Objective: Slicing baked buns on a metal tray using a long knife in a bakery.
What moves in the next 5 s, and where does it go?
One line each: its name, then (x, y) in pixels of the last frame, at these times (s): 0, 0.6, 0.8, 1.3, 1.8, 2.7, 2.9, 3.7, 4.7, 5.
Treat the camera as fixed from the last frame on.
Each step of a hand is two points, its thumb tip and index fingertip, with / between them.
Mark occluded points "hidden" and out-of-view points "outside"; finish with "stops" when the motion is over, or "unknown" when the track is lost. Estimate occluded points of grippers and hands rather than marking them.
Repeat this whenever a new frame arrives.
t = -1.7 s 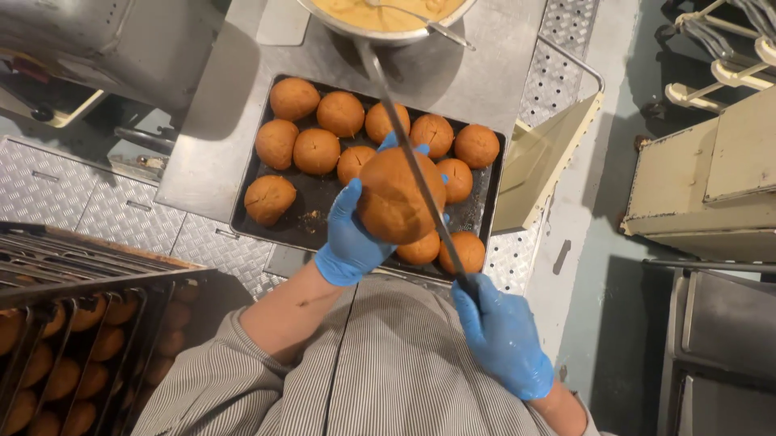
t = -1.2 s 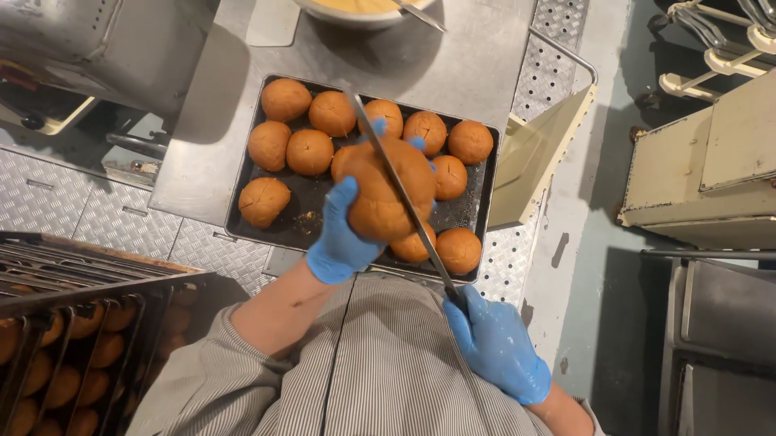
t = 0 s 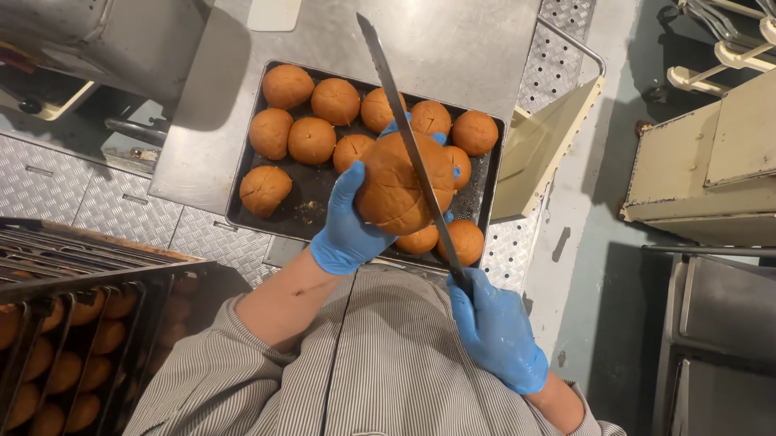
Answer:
long bread knife: (418, 163) (414, 142) (405, 188) (430, 156) (472, 167) (494, 195) (499, 198) (499, 171) (414, 176) (402, 190)
round baked bun: (404, 183) (424, 199) (378, 184) (323, 177) (298, 218) (303, 247) stops
round baked bun: hidden (358, 228) (358, 228) (358, 228) (358, 228) (375, 253) (375, 259) (394, 258) (397, 275) (384, 250)
left hand: (355, 165)/(406, 139) (392, 188)/(433, 163) (361, 176)/(407, 161) (322, 173)/(322, 150) (331, 223)/(314, 192) (373, 272)/(387, 229) (375, 276)/(384, 236) (385, 244)/(383, 223) (385, 215)/(404, 144) (361, 198)/(386, 139)
right hand: (455, 291)/(455, 275) (443, 276)/(451, 266) (442, 295)/(448, 283) (454, 269)/(456, 259) (485, 272)/(485, 266) (472, 250)/(478, 251) (476, 248)/(478, 251) (472, 249)/(470, 244) (460, 286)/(470, 266) (454, 294)/(461, 276)

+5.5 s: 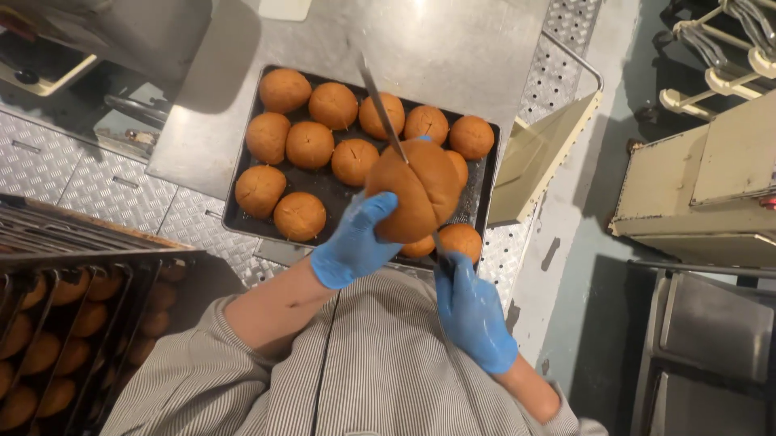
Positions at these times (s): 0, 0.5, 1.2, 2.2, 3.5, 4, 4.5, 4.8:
long bread knife: (405, 166) (386, 178) (389, 172) (399, 177) (404, 164) (413, 178) (493, 174) (494, 215)
round baked bun: (412, 190) (394, 189) (375, 163) (404, 197) (401, 162) (367, 172) (347, 230) (339, 240)
round baked bun: (416, 240) (416, 240) (416, 240) (416, 240) (416, 240) (416, 240) (416, 240) (428, 252)
left hand: (388, 200)/(410, 176) (350, 166)/(399, 159) (331, 153)/(373, 130) (331, 168)/(404, 145) (357, 150)/(411, 133) (345, 170)/(342, 146) (384, 242)/(366, 215) (433, 253)/(428, 226)
right hand: (439, 273)/(449, 253) (447, 267)/(452, 250) (445, 274)/(453, 254) (451, 284)/(453, 265) (444, 274)/(454, 255) (446, 261)/(449, 246) (502, 273)/(498, 264) (474, 267)/(473, 268)

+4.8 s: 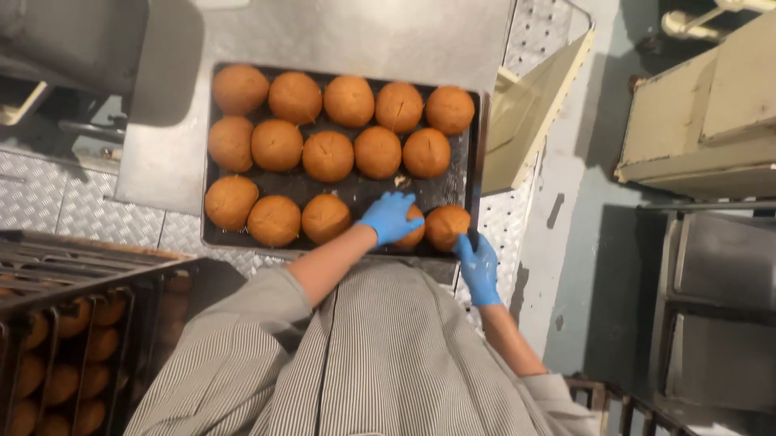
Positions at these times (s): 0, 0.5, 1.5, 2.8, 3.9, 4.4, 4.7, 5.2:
long bread knife: (478, 176) (437, 170) (400, 40) (340, 158) (366, 116) (344, 111) (350, 123) (346, 141)
round baked bun: (404, 225) (405, 233) (247, 197) (212, 143) (177, 140) (242, 125) (226, 129) (228, 121)
round baked bun: (447, 228) (449, 238) (350, 156) (275, 74) stops
left hand: (419, 223)/(412, 196) (418, 233)/(406, 215) (256, 190)/(279, 178) (274, 163)/(313, 126) (282, 151)/(340, 114) (314, 152)/(353, 112) (304, 155)/(350, 117) (257, 139)/(329, 112)
right hand: (463, 233)/(463, 234) (452, 215)/(456, 209) (385, 135)/(390, 130) (398, 253)/(404, 240) (426, 242)/(430, 234) (406, 233)/(416, 223) (406, 242)/(417, 233) (413, 239)/(419, 228)

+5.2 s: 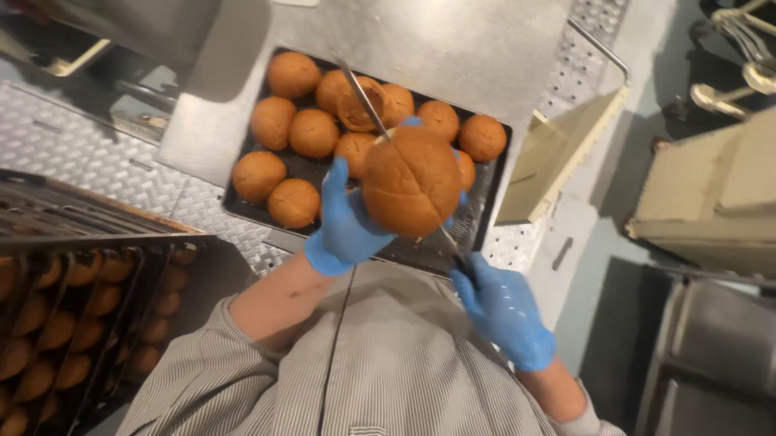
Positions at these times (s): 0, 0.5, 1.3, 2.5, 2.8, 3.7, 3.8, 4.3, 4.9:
long bread knife: (407, 173) (437, 142) (419, 139) (558, 181) (563, 198) (435, 144) (422, 147) (413, 185) (416, 173)
round baked bun: (411, 180) (326, 160) (421, 187) (395, 221) (408, 238) stops
round baked bun: (360, 104) (360, 104) (360, 104) (360, 104) (367, 112) (446, 190) (437, 177) (413, 172) (438, 192)
left hand: (341, 163)/(402, 147) (312, 131)/(387, 101) (394, 174)/(420, 153) (393, 217)/(399, 196) (383, 153)/(381, 97) (404, 191)/(435, 170) (389, 171)/(430, 146) (378, 174)/(411, 165) (354, 166)/(420, 153)
right hand: (456, 274)/(461, 265) (475, 284)/(478, 265) (445, 269)/(451, 259) (531, 283)/(519, 286) (532, 301)/(523, 300) (451, 272)/(456, 263) (449, 274)/(455, 265) (441, 291)/(449, 283) (456, 297)/(451, 299)

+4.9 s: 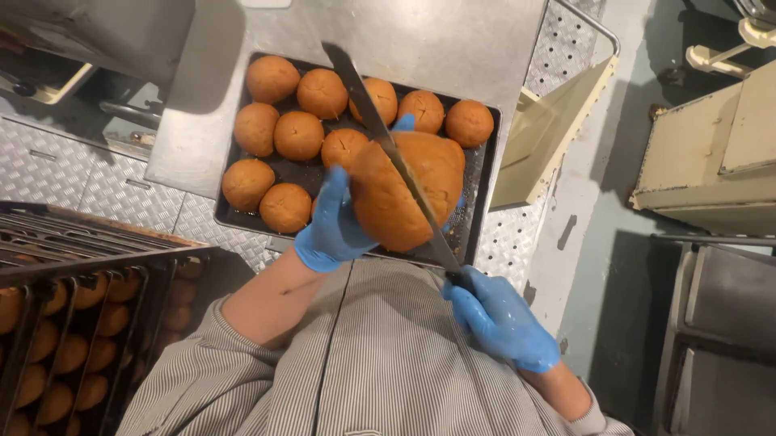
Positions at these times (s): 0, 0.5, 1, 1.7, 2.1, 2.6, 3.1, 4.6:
long bread knife: (403, 170) (410, 161) (406, 177) (403, 189) (410, 173) (421, 152) (423, 134) (535, 182)
round baked bun: (405, 191) (401, 168) (391, 167) (389, 172) (373, 165) (413, 177) (434, 191) (456, 234)
left hand: (336, 169)/(404, 150) (349, 151)/(393, 119) (342, 157)/(388, 122) (352, 177)/(392, 163) (321, 150)/(386, 124) (381, 176)/(410, 132) (399, 178)/(433, 146) (267, 168)/(233, 162)
right hand: (453, 291)/(450, 294) (458, 281)/(461, 272) (452, 282)/(460, 274) (442, 278)/(451, 265) (489, 288)/(491, 276) (454, 280)/(457, 270) (450, 265)/(458, 256) (493, 232)/(499, 243)

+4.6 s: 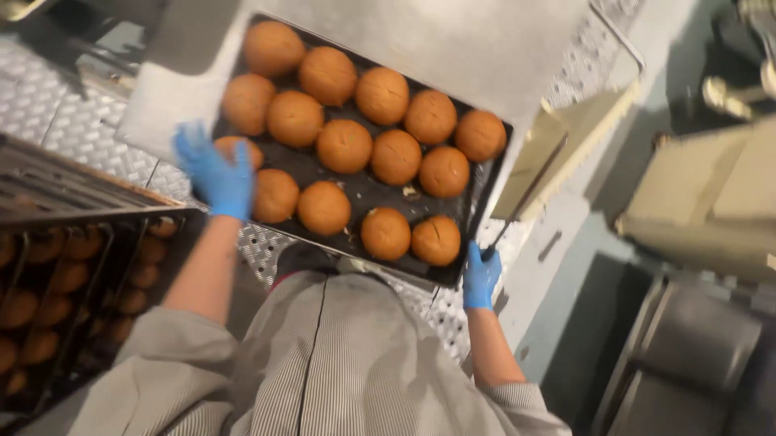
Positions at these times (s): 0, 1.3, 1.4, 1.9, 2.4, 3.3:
long bread knife: (523, 200) (371, 221) (352, 221) (266, 218) (232, 213) (177, 282)
round baked bun: (272, 195) outside outside outside outside hidden
round baked bun: (324, 207) outside outside outside outside hidden
round baked bun: (386, 233) (309, 403) (298, 412) (221, 420) (96, 411) hidden
round baked bun: (435, 240) (374, 319) (362, 325) (288, 325) (180, 315) hidden
black metal tray of buns: (358, 151) (234, 396) (225, 407) (149, 426) (36, 428) (75, 386)
left hand: (246, 144)/(209, 132) outside outside outside outside (91, 403)/(95, 396)
right hand: (473, 243)/(477, 255) (377, 291)/(383, 289) (360, 292)/(368, 292) (293, 294)/(303, 293) (230, 276)/(244, 271) (198, 373)/(203, 376)

